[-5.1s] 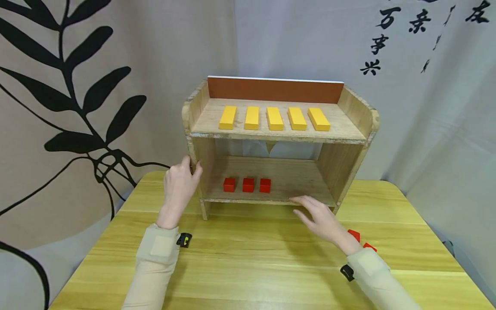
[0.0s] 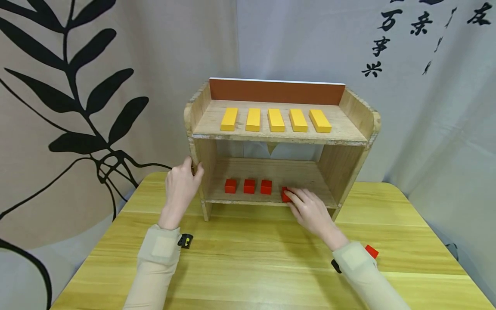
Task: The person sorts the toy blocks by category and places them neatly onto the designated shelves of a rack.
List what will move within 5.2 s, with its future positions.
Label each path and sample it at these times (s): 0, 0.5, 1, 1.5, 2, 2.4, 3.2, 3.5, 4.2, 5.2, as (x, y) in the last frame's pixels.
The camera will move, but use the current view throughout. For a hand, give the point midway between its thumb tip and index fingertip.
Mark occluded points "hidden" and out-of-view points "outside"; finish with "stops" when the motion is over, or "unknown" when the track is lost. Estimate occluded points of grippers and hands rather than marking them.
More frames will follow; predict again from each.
red cube block: (371, 252) (371, 252) (371, 252) (371, 252) (371, 252) (371, 252) (371, 255) (367, 252) (354, 235) (329, 214)
right hand: (282, 198) (279, 197) (278, 197) (290, 205) (318, 219) (349, 245) (361, 256) (358, 252) (345, 237) (324, 216)

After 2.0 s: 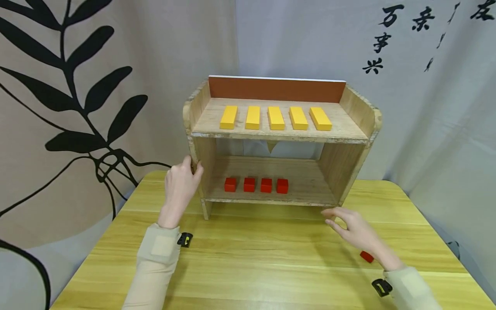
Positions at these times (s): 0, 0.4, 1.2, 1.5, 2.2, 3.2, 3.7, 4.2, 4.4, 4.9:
red cube block: (367, 256) (367, 256) (371, 254) (368, 251) (354, 234) (329, 213) (315, 198) (303, 192) stops
right hand: (319, 218) (350, 243) (362, 255) (359, 250) (346, 235) (325, 215) (310, 200) (297, 192) stops

